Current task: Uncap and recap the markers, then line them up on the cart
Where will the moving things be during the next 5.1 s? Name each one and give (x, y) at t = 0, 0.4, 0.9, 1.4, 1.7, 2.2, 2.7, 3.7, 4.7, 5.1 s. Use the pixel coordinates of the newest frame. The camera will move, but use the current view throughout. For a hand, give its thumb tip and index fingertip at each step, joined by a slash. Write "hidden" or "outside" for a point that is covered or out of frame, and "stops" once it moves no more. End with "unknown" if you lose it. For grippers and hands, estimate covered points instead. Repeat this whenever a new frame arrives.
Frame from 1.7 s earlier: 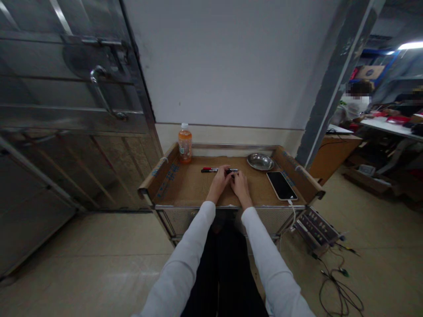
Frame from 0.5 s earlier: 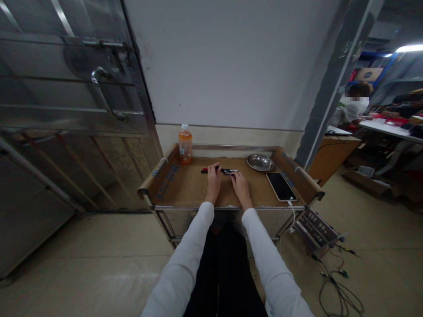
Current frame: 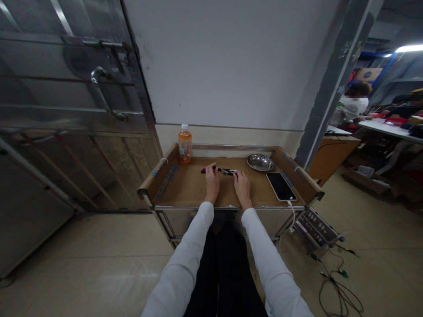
black-capped marker: (207, 173) (207, 173) (207, 173) (207, 173) (207, 173) (207, 173) (209, 172) (212, 172) (225, 173) (226, 172)
left hand: (217, 168)/(218, 165) (227, 178)/(229, 178) (229, 177)/(232, 174) (227, 178)/(229, 179) (226, 177)/(227, 177) (223, 175)/(223, 175) (212, 175)/(212, 173) (211, 175)/(211, 173) (223, 170)/(223, 162) (223, 169)/(222, 161)

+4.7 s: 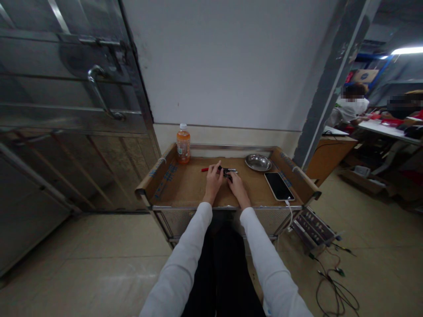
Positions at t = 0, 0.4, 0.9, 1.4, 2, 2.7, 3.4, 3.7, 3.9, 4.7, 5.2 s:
red-capped marker: (208, 169) (208, 169) (208, 169) (208, 169) (208, 169) (208, 169) (208, 169) (208, 169) (208, 169) (209, 170) (229, 173)
left hand: (222, 170)/(221, 162) (221, 169)/(221, 161) (217, 169)/(217, 163) (214, 169)/(214, 164) (214, 170)/(214, 167) (222, 180)/(226, 178) (225, 179)/(226, 178) (224, 178)/(225, 178) (224, 177)/(224, 178) (211, 174)/(211, 171) (227, 176)/(230, 173)
right hand: (229, 179)/(224, 174) (227, 179)/(223, 174) (227, 178)/(223, 175) (227, 177)/(224, 175) (232, 174)/(230, 173) (234, 174)/(232, 173) (231, 178)/(228, 177) (234, 178)/(230, 175) (236, 178)/(232, 179) (231, 182)/(224, 179) (231, 179)/(229, 171)

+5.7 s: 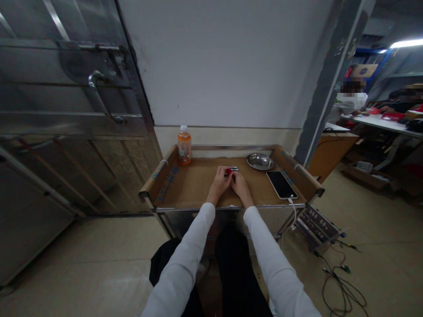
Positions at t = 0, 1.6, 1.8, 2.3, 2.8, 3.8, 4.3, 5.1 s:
left hand: (231, 174)/(231, 170) (226, 178)/(228, 177) (226, 179)/(229, 177) (227, 179)/(228, 179) (225, 177)/(226, 176) (217, 176)/(218, 175) stops

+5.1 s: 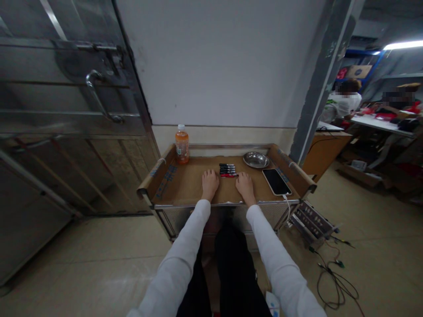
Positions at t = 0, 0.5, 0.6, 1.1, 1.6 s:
left hand: (215, 177)/(215, 174) (223, 178)/(224, 177) (223, 177)/(225, 176) (226, 170)/(226, 169) (224, 168)/(226, 166)
right hand: (239, 179)/(238, 176) (233, 179)/(232, 176) (233, 178)/(232, 176) (232, 178)/(230, 175) (231, 173)/(230, 173)

